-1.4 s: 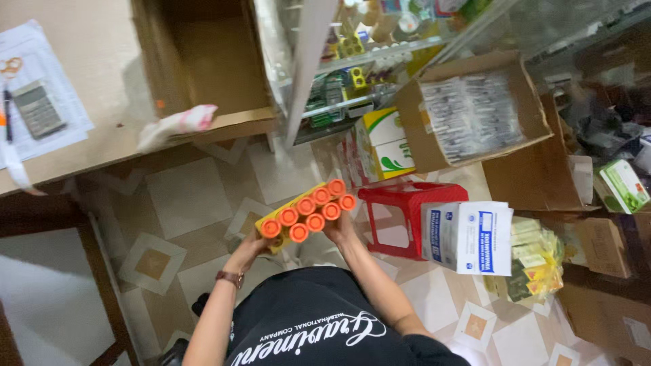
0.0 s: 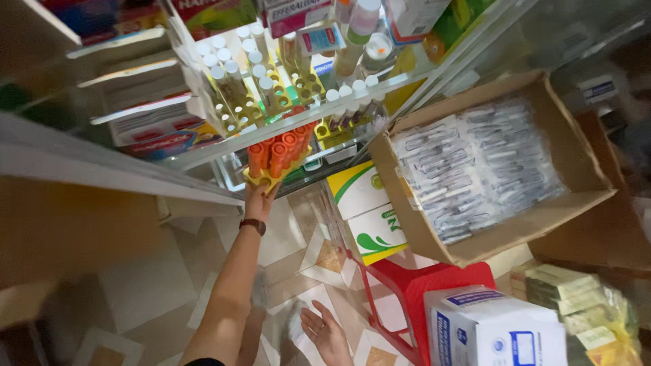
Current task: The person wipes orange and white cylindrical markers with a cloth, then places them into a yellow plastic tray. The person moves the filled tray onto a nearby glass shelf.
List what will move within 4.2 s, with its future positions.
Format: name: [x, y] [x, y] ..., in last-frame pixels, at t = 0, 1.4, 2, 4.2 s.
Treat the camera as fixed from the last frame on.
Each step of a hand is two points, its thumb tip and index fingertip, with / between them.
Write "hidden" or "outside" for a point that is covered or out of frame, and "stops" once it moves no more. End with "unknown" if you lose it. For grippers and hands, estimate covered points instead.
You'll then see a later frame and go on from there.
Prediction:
yellow tray of orange-capped tubes: [278, 155] [262, 131] stops
open cardboard box of clear wrapped packets: [486, 168] [486, 168] [482, 185] [289, 360]
left hand: [270, 179]/[256, 159] [297, 219]/[302, 217] [253, 322]/[265, 305] unknown
right hand: [324, 300]/[309, 291] [394, 230]/[402, 216] [391, 219]/[390, 197] outside

